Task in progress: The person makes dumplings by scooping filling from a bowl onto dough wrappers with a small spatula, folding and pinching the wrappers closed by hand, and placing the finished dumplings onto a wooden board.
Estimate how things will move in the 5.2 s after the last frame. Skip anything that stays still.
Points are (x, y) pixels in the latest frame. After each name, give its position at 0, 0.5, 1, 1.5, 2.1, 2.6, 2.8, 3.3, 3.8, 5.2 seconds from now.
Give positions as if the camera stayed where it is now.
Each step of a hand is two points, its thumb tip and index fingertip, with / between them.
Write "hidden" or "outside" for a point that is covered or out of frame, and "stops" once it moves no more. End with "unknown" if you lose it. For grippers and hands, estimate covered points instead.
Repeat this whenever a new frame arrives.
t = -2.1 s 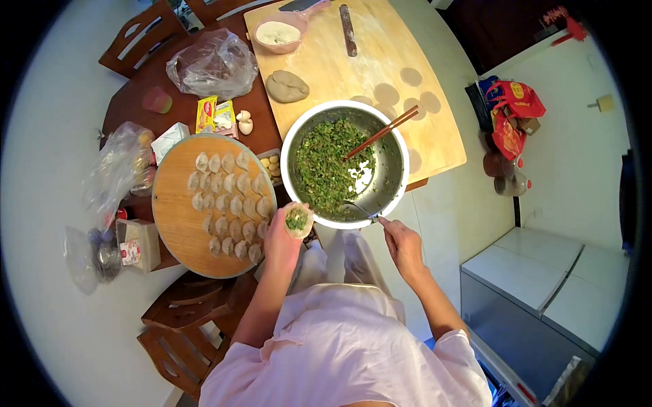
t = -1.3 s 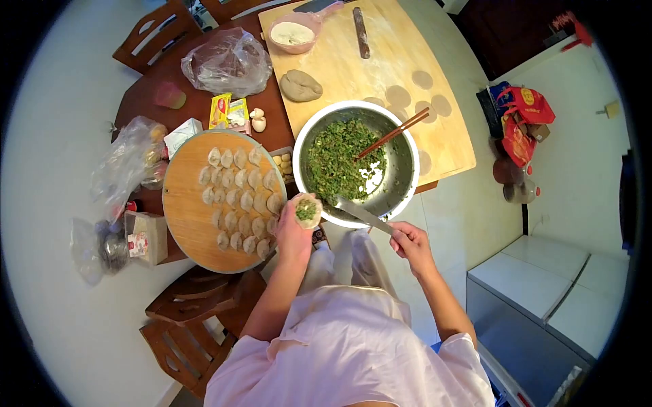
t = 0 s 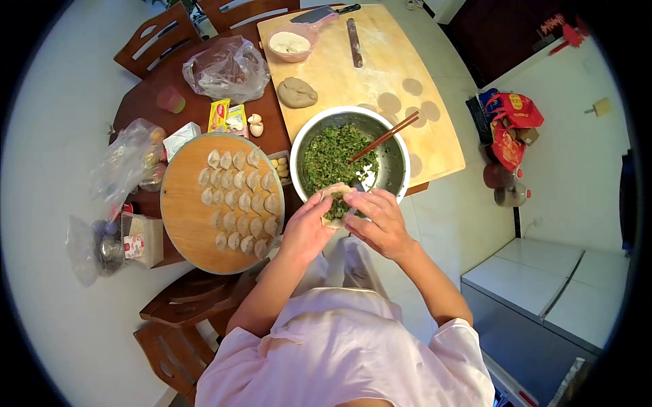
dumpling wrapper with green filling: (337, 205) (350, 223) (356, 222) (388, 228) (394, 228) (395, 246) (402, 249) (413, 239) hidden (247, 271)
left hand: (327, 197)/(339, 186) (347, 228)/(359, 205) (368, 230)/(368, 192) (370, 237)/(377, 209) (380, 243)/(389, 211) (404, 289)/(414, 222) (420, 275)/(424, 224) (421, 246)/(427, 225) (382, 240)/(388, 230) (235, 289)/(235, 250)
right hand: (353, 227)/(350, 217) (354, 226)/(362, 218) (369, 225)/(378, 217) (384, 253)/(368, 194) (391, 243)/(381, 190) (421, 245)/(383, 214) (426, 235)/(393, 199) (435, 226)/(408, 187) (386, 236)/(364, 201) (249, 277)/(242, 249)

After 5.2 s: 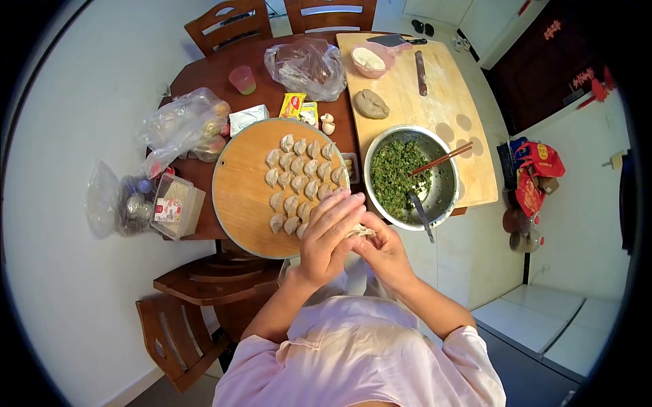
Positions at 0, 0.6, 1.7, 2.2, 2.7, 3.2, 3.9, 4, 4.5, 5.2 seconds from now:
dumpling wrapper with green filling: (360, 231) (356, 229) (258, 195) (262, 193) (263, 195) (263, 194) (265, 196) stops
round dough wrapper: (464, 149) (464, 149) (464, 149) (464, 149) (464, 149) (464, 149) (464, 149) (464, 149) (463, 146) (459, 169)
left hand: (358, 242)/(360, 206) (344, 243)/(346, 213) (264, 193)/(260, 192) (265, 193)/(259, 186) (280, 201)/(276, 193) (263, 193)/(257, 186) (268, 202)/(263, 191) (268, 203)/(262, 191) (369, 168)/(367, 155) (459, 174)/(460, 165)
right hand: (352, 241)/(346, 215) (352, 233)/(338, 215) (375, 215)/(366, 210) (381, 209)/(372, 207) (382, 213)/(372, 210) (392, 212)/(383, 209) (469, 182)/(461, 180) (477, 180)/(472, 178) (465, 157)/(466, 149) (468, 167)/(471, 165)

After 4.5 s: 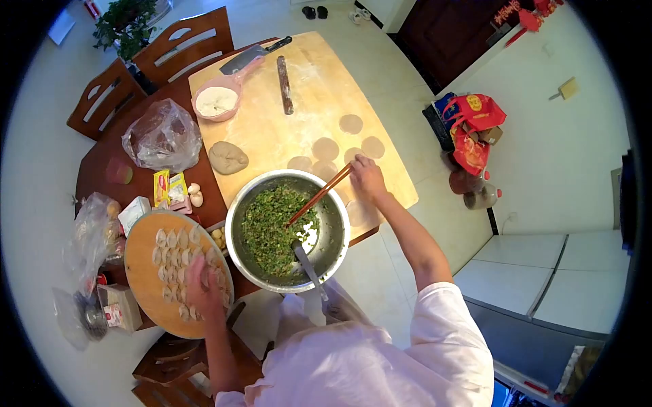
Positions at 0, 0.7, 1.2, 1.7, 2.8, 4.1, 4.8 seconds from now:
metal filling spatula: (310, 270) (310, 270) (310, 270) (308, 259) (293, 277) (304, 264) (289, 259)
round dough wrapper: (354, 157) (358, 183) (318, 238) (239, 285) (241, 276) (253, 256) (263, 315)
left hand: (209, 271)/(202, 259) (323, 230)/(322, 219) (310, 245)/(307, 234) (232, 289)/(234, 275) (222, 276)/(228, 266) (231, 257)/(242, 247) (247, 314)/(260, 302)
right hand: (354, 174)/(353, 164) (363, 183)/(368, 178) (335, 241)/(338, 230) (322, 278)/(318, 271) (309, 291)/(301, 286) (320, 287)/(314, 273) (267, 343)/(265, 337)

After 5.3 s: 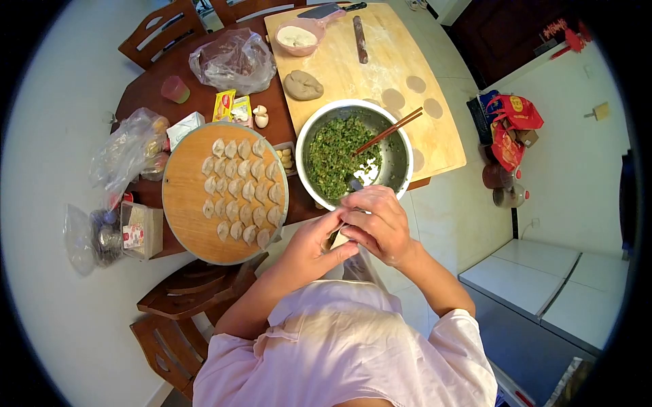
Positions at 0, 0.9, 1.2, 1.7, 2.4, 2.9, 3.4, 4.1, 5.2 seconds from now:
round dough wrapper: (337, 237) (382, 231) (377, 225) (411, 224) (398, 210) hidden hidden (247, 239) (268, 227)
left hand: (355, 245)/(354, 198) (370, 243)/(379, 217) (381, 243)/(383, 213) (428, 252)/(422, 205) (398, 212)/(402, 202) (339, 220)/(343, 223) (293, 269)/(291, 270) (245, 252)/(238, 199) (260, 233)/(257, 204)
right hand: (342, 229)/(350, 218) (380, 252)/(354, 197) (396, 231)/(368, 194) (434, 214)/(402, 173) (413, 204)/(382, 166) (338, 219)/(325, 203) (279, 269)/(267, 247) (256, 245)/(248, 217) (277, 217)/(262, 211)

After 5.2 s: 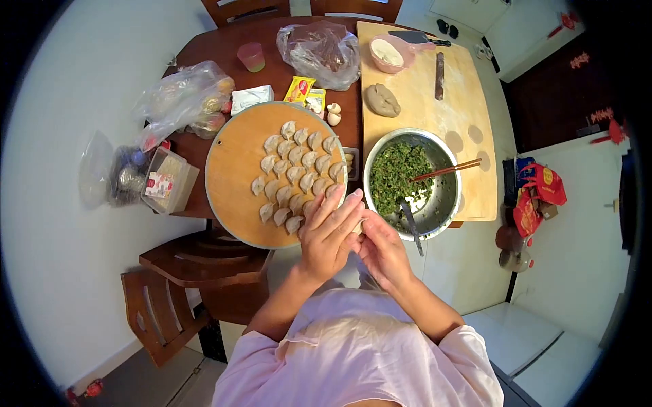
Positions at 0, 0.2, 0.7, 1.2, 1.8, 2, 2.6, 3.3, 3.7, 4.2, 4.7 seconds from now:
round dough wrapper: (358, 226) (359, 223) (337, 243) (273, 238) (274, 239) (279, 239) stops
round dough wrapper: (483, 161) (483, 161) (483, 161) (483, 161) (483, 161) (483, 161) (484, 167) (433, 199) (369, 207) (361, 221) (361, 220)
left hand: (357, 231)/(359, 201) (361, 228)/(357, 201) (331, 247)/(330, 243) (276, 244)/(273, 240) (279, 242)/(278, 238) (282, 242)/(278, 238) (437, 189)/(441, 179) (438, 197)/(435, 189) (375, 206)/(374, 190) (363, 216)/(366, 207) (363, 214)/(367, 207)
right hand: (369, 220)/(350, 208) (371, 215)/(353, 206) (342, 240)/(334, 235) (352, 227)/(343, 221) (447, 183)/(437, 183) (488, 170)/(483, 172) (483, 170)/(488, 169) (463, 223)/(466, 214) (427, 242)/(426, 225) (422, 230)/(421, 220) (423, 244)/(418, 237)

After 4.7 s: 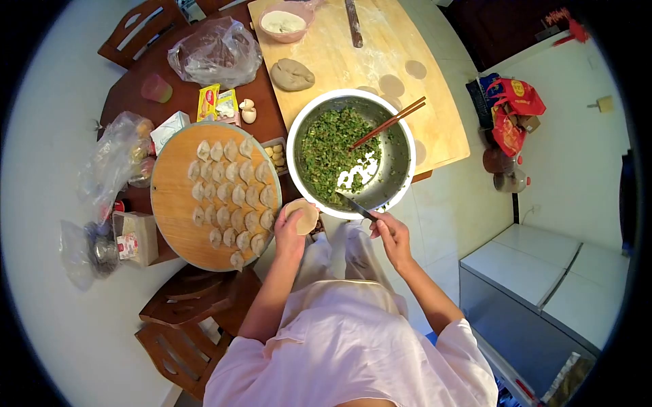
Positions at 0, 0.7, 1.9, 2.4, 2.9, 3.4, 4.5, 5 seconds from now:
metal filling spatula: (360, 209) (379, 192) (386, 194) (391, 195) (371, 202) (371, 200) (367, 204) (386, 187)
round dough wrapper: (302, 217) (346, 175) (337, 170) (345, 171) (351, 172) (352, 173) (303, 218) (301, 222)
left hand: (300, 210)/(303, 201) (325, 164)/(345, 155) (319, 162)/(331, 154) (328, 163)/(340, 154) (332, 166)/(347, 156) (333, 166)/(349, 155) (285, 210)/(300, 202) (283, 213)/(298, 205)
right hand: (378, 221)/(371, 214) (401, 226)/(400, 208) (418, 221)/(407, 209) (421, 229)/(414, 214) (399, 247)/(397, 231) (392, 241)/(389, 229) (393, 212)/(383, 208) (411, 197)/(406, 191)

